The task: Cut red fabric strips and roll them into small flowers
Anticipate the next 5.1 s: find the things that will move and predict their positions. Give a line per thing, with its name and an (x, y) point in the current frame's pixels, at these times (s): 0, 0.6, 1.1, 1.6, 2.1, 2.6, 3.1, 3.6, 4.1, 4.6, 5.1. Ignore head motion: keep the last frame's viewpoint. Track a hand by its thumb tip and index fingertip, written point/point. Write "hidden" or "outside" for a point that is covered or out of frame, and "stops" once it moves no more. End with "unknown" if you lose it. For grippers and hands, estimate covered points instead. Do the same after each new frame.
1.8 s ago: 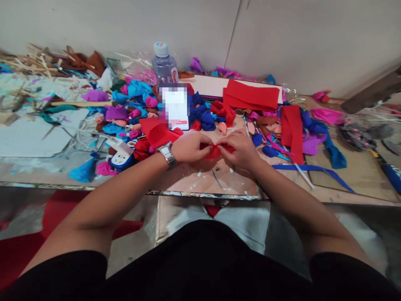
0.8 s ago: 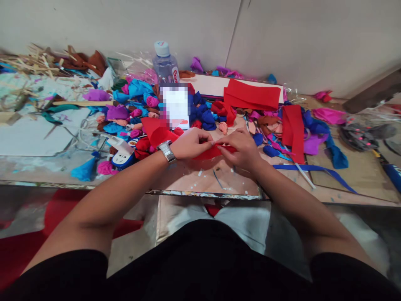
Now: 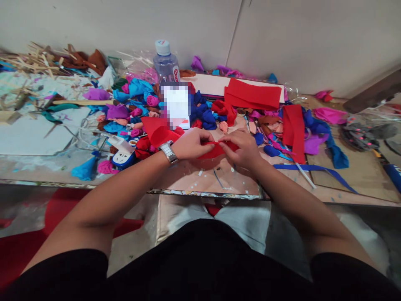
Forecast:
left hand: (214, 147)/(213, 150) (213, 148)/(212, 151) (215, 150)/(213, 152) (218, 149)/(216, 151) (219, 144)/(216, 149) (217, 144)/(216, 146) (217, 143)/(216, 145) (217, 141)/(219, 143) stops

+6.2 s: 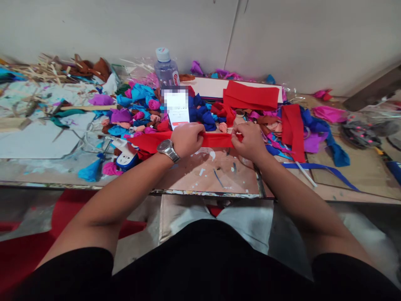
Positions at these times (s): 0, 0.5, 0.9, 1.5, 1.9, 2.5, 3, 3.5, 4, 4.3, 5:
long red fabric strip: (182, 140) (174, 137) (174, 137) (181, 142) (173, 138) stops
left hand: (199, 137)/(203, 135) (213, 147)/(212, 148) (211, 145)/(210, 146) (200, 138)/(203, 137) (209, 143)/(210, 144) (213, 148)/(211, 151) (212, 147)/(212, 150) (213, 145)/(212, 149) (213, 142)/(212, 148) (214, 142)/(212, 147) (216, 143)/(216, 144)
right hand: (232, 137)/(232, 137) (219, 146)/(218, 146) (222, 145)/(221, 143) (226, 140)/(226, 141) (220, 145)/(219, 146) (218, 148)/(217, 147) (218, 145)/(217, 146) (218, 145)/(216, 146) (218, 145)/(215, 144) (218, 144)/(217, 144) (219, 143)/(219, 143)

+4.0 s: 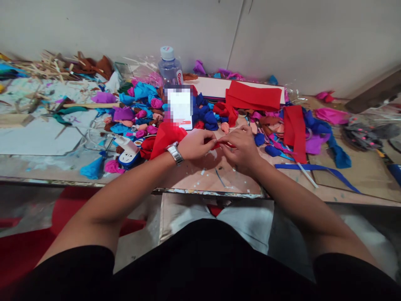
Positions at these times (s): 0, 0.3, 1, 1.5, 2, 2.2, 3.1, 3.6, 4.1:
left hand: (216, 142)/(214, 147) (217, 142)/(215, 146) (218, 142)/(218, 144) (219, 143)/(217, 144) (216, 144)/(216, 144) (216, 145)/(216, 145) (216, 144)/(214, 142) (217, 144)/(215, 145) (206, 138)/(208, 137)
right hand: (221, 144)/(218, 143) (220, 143)/(219, 144) (222, 143)/(221, 143) (221, 144)/(221, 145) (222, 145)/(222, 146) (222, 145)/(221, 146) (222, 143)/(221, 145) (222, 143)/(221, 145) (229, 139)/(229, 140)

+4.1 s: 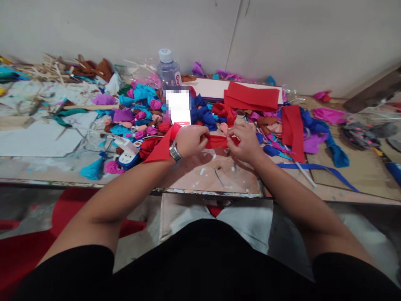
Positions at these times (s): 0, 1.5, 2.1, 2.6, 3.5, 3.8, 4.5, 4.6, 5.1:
long red fabric strip: (172, 134) (193, 149) (191, 148) (205, 146) (201, 139) (201, 139) (203, 144) (203, 146) (202, 147)
left hand: (205, 138)/(207, 137) (199, 131)/(198, 134) (204, 142)/(205, 144) (200, 144)/(201, 144) (193, 133)/(195, 134) (190, 132)/(194, 132) (200, 136)/(196, 136) (204, 135)/(197, 138) (209, 139)/(208, 142)
right hand: (227, 140)/(227, 140) (236, 145)/(234, 146) (233, 143)/(232, 145) (238, 139)/(237, 141) (249, 132)/(248, 133) (250, 132)/(248, 135) (244, 136)/(243, 138) (241, 137)/(240, 139) (235, 139)/(232, 140)

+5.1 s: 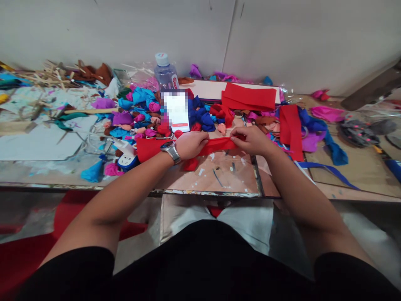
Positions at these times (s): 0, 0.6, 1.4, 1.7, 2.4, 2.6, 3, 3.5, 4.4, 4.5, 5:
long red fabric strip: (200, 148) (203, 142) (199, 139) (199, 140) (197, 147) (201, 146) (208, 142) (202, 142) (202, 148) (200, 148) (178, 137)
left hand: (207, 140)/(206, 142) (196, 139)/(200, 139) (187, 134)/(188, 136) (190, 135)/(192, 135) (215, 146)/(213, 148) (213, 144)/(212, 147) (203, 139)/(204, 139) (185, 133)/(187, 133) (203, 139)/(201, 137) (209, 141)/(209, 140) (219, 145)/(219, 146)
right hand: (232, 139)/(230, 140) (245, 131)/(243, 132) (248, 131)/(246, 132) (238, 138)/(237, 140) (228, 145)/(229, 148) (234, 143)/(235, 146) (242, 140)/(242, 142) (236, 143)/(235, 146) (230, 145)/(228, 148) stops

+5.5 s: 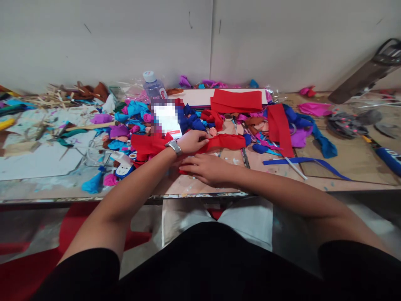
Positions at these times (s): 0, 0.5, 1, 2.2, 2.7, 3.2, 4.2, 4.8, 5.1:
long red fabric strip: (187, 144) (172, 144) (172, 144) (168, 143) (167, 142) (165, 141) (167, 144) stops
small rolled red fabric bud: (184, 171) (207, 142) hidden hidden hidden hidden hidden hidden hidden
left hand: (208, 141)/(208, 143) (207, 148)/(207, 147) (209, 149)/(209, 152) (209, 149)/(207, 153) (208, 148)/(205, 152) (208, 148)/(207, 151) (208, 144)/(210, 146) (208, 148)/(210, 148) (209, 148)/(209, 148)
right hand: (193, 173)/(181, 172) (212, 144)/(205, 144) (213, 146)/(213, 148) (211, 148)/(210, 149) (211, 146)/(210, 146) (212, 147)/(208, 147) (213, 145)/(211, 145) stops

